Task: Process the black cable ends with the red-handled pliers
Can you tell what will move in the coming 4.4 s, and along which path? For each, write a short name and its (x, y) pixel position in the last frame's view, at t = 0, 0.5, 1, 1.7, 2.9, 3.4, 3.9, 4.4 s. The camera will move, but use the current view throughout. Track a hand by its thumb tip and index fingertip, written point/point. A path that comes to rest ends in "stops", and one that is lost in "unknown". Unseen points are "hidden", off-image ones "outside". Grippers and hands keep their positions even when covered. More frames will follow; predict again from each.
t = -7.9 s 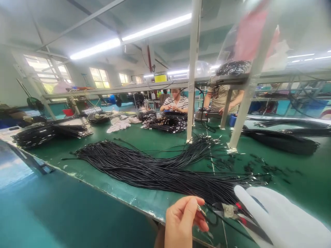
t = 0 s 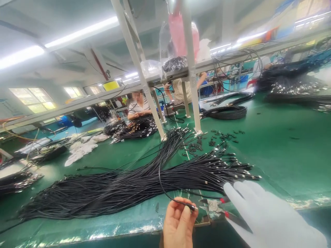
red-handled pliers: (222, 208) (217, 212) (219, 217) (218, 216) (220, 217) (219, 217) (220, 223) (221, 220)
black cable with connector: (169, 196) (179, 197) (187, 201) (186, 202) (176, 199) (172, 201) (173, 201) (169, 201)
left hand: (190, 203)/(183, 201) (193, 213)/(188, 201) (200, 224)/(197, 208) (197, 227)/(195, 209) (192, 212)/(190, 209) (192, 210)/(190, 211) (190, 213)/(191, 211) (191, 212)/(192, 211)
right hand: (236, 207)/(228, 187) (228, 206)/(216, 183) (229, 209)/(216, 186) (233, 199)/(226, 200) (228, 212)/(220, 198) (227, 216)/(229, 208) (236, 217)/(236, 221) (225, 217)/(232, 214)

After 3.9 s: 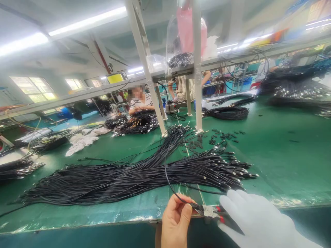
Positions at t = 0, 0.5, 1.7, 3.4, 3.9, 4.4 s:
red-handled pliers: (217, 213) (218, 211) (223, 209) hidden hidden (219, 219)
black cable with connector: (173, 192) (169, 191) (175, 192) hidden (173, 192) (181, 196)
left hand: (190, 202)/(190, 202) (191, 201)/(191, 202) (201, 204)/(199, 202) unknown
right hand: (232, 208)/(232, 212) (222, 209)/(228, 207) (232, 202)/(235, 210) unknown

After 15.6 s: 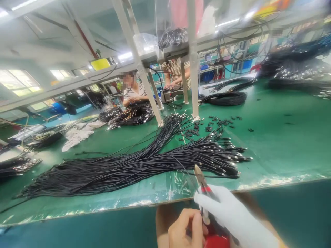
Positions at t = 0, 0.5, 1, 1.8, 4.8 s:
red-handled pliers: (205, 189) (206, 192) (205, 192) (205, 192) (225, 199)
black cable with connector: (194, 187) (194, 190) (193, 190) (194, 187) (187, 176)

